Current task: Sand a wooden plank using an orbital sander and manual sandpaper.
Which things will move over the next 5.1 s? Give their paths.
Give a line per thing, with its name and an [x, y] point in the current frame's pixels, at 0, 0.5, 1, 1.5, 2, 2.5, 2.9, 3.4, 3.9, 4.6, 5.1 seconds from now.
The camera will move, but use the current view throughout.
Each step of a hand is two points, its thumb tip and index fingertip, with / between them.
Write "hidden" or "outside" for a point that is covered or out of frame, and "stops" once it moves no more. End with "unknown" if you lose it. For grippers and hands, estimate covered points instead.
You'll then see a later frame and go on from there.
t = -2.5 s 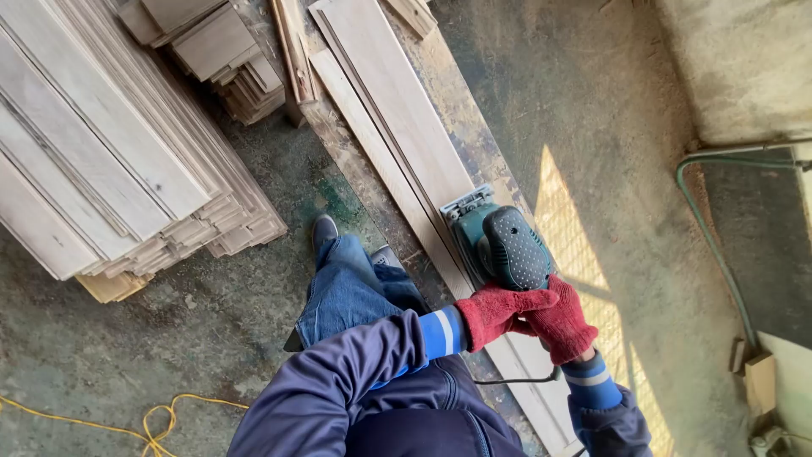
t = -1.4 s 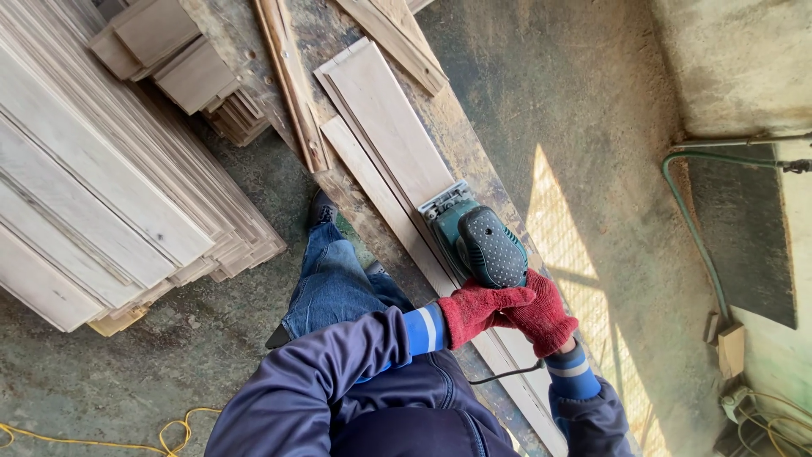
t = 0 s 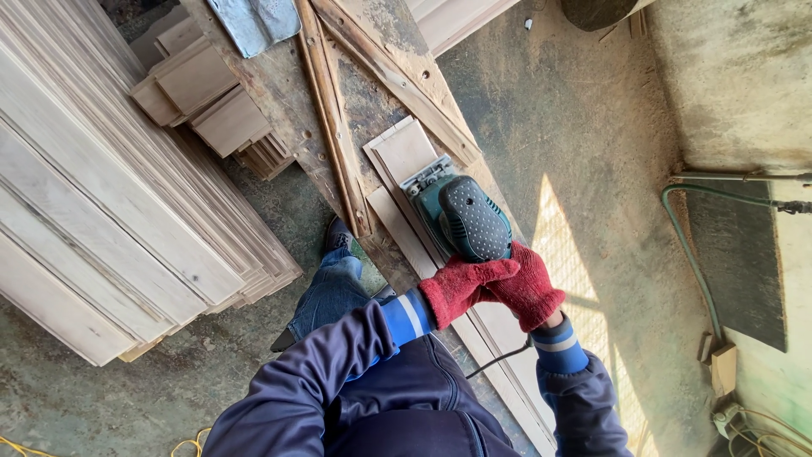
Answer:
teal orbital sander: [463, 218] [441, 174] [462, 208] [500, 290] [533, 337] [510, 308] [479, 251] [440, 177] [446, 181] [442, 179] [431, 166]
left hand: [515, 266]/[504, 242] [491, 226]/[481, 205] [512, 259]/[504, 238] [546, 339]/[536, 313] [577, 392]/[570, 374] [554, 354]/[547, 338] [527, 301]/[521, 286] [492, 223]/[489, 219] [501, 226]/[496, 221] [493, 226]/[488, 217] [484, 211]/[481, 207]
right hand: [483, 261]/[486, 262] [470, 230]/[477, 223] [482, 255]/[489, 258] [522, 345]/[526, 331] [544, 372]/[550, 377] [530, 349]/[534, 350] [499, 292]/[507, 294] [462, 224]/[472, 226] [471, 230]/[480, 229] [465, 238]/[477, 229] [458, 214]/[460, 214]

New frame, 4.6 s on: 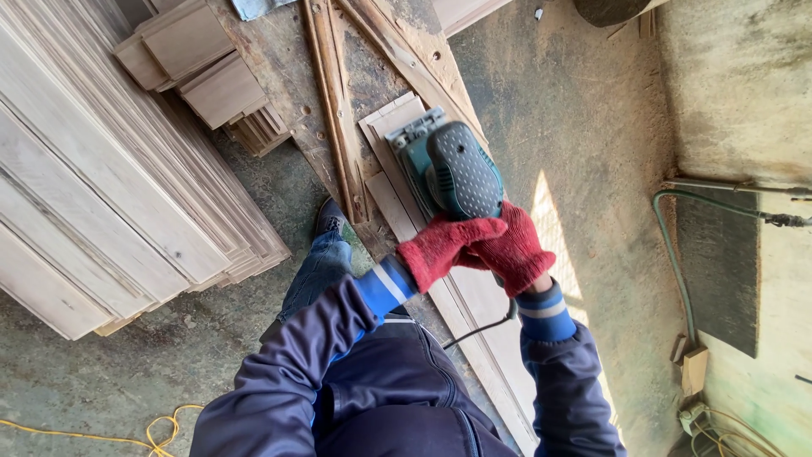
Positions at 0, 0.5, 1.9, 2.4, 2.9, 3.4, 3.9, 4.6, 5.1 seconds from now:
teal orbital sander: [450, 170] [441, 156] [517, 320] [538, 355] [522, 338] [493, 272] [462, 206] [440, 160] [481, 239]
left hand: [503, 224]/[496, 214] [496, 208]/[490, 203] [557, 372]/[552, 360] [579, 411]/[570, 402] [565, 389]/[555, 376] [543, 322]/[526, 307] [516, 252]/[505, 249] [498, 205]/[487, 205] [530, 290]/[516, 275]
right hand: [470, 234]/[483, 226] [465, 208]/[466, 208] [527, 373]/[531, 356] [545, 398]/[549, 383] [533, 385]/[538, 371] [509, 314]/[516, 310] [478, 252]/[486, 254] [470, 205]/[463, 208] [497, 287]/[501, 282]

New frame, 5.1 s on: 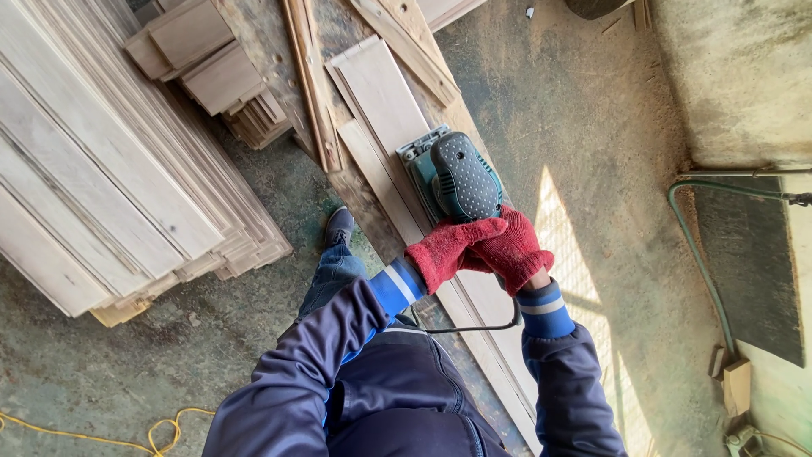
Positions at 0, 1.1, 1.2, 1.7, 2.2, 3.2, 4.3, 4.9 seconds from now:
teal orbital sander: [454, 179] [552, 373] [556, 378] [543, 360] [500, 298] [422, 149] [374, 42] [419, 135]
left hand: [503, 221]/[494, 218] [596, 429]/[582, 420] [599, 436]/[585, 425] [590, 418]/[576, 408] [553, 346]/[532, 334] [474, 182]/[469, 194] [423, 72]/[427, 93] [468, 173]/[466, 180]
right hand: [473, 229]/[480, 228] [560, 418]/[567, 406] [566, 425]/[574, 416] [552, 389]/[555, 395] [507, 327]/[520, 333] [444, 200]/[457, 195] [408, 89]/[415, 99] [442, 178]/[454, 187]

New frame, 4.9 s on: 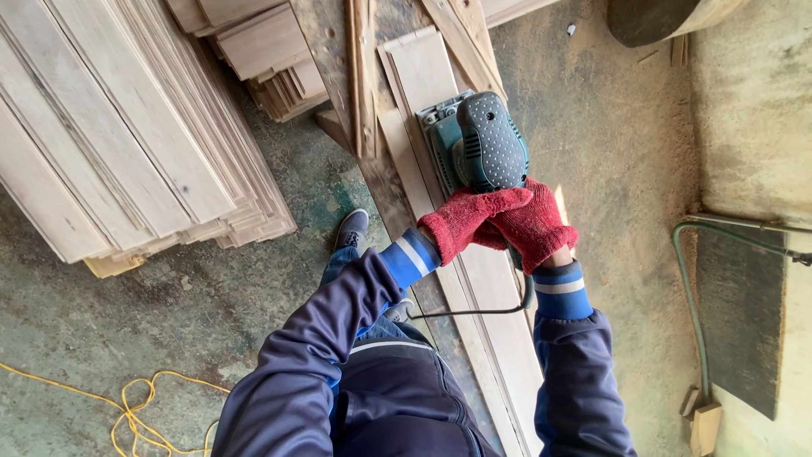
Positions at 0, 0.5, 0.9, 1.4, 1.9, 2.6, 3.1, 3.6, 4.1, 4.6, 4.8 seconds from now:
teal orbital sander: [478, 146] [506, 279] [532, 362] [545, 404] [532, 379] outside outside outside outside stops
pale blue sandpaper piece: outside outside outside outside outside outside outside outside outside outside [534, 392]
left hand: [526, 194]/[515, 199] [564, 361]/[548, 348] [584, 456]/[568, 438] outside [548, 431]/[538, 428] outside outside outside [544, 393]/[546, 371] [547, 332]/[572, 299] [547, 330]/[574, 300]
right hand: [494, 193]/[502, 204] [527, 331]/[522, 330] [547, 416]/[552, 414] outside [555, 442]/[542, 434] outside outside outside outside outside [541, 412]/[546, 408]

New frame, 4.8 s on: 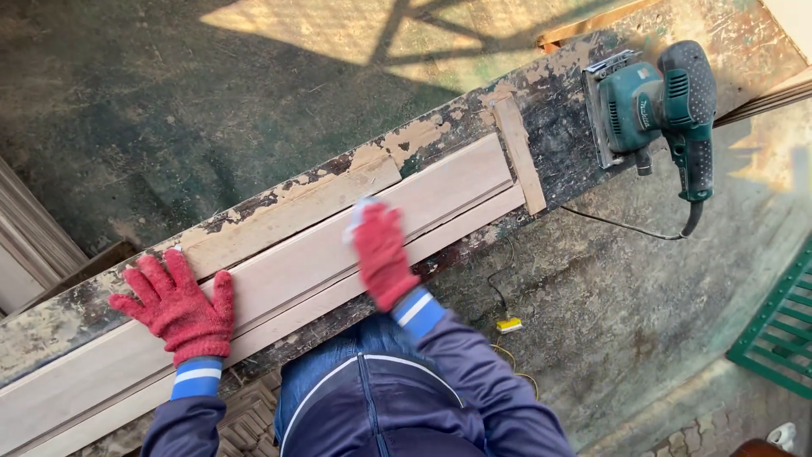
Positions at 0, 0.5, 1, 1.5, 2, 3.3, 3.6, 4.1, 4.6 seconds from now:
pale blue sandpaper piece: [363, 218] [416, 173] [470, 148] [487, 143] [506, 172] [365, 231] [433, 163] [440, 164] [477, 136]
right hand: [374, 230]/[365, 225] [395, 195]/[410, 161] [444, 164]/[469, 143] [466, 153]/[485, 134] [494, 191]/[503, 169] [373, 242]/[359, 230] [411, 180]/[433, 160] [413, 186]/[433, 159] [468, 154]/[473, 138]

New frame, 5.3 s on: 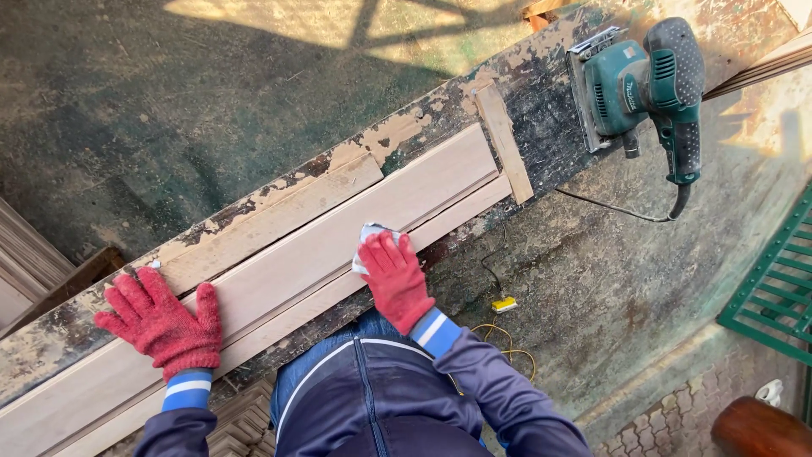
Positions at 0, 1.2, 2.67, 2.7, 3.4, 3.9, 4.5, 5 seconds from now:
pale blue sandpaper piece: [374, 244] [480, 154] [270, 276] [299, 267] [256, 310] [161, 359] [241, 326] [151, 395]
left hand: [208, 284]/[145, 266] [204, 288]/[139, 267] [122, 385]/[76, 401] [121, 385]/[75, 402] [119, 389]/[77, 403] [125, 387]/[82, 403] [64, 422]/[26, 432] [82, 440]/[29, 429]
right hand: [361, 274]/[360, 243] [470, 169]/[475, 155] [298, 290]/[261, 291] [323, 278]/[289, 276] [284, 319]/[251, 324] [194, 368]/[157, 372] [271, 336]/[236, 340] [186, 399]/[146, 407]

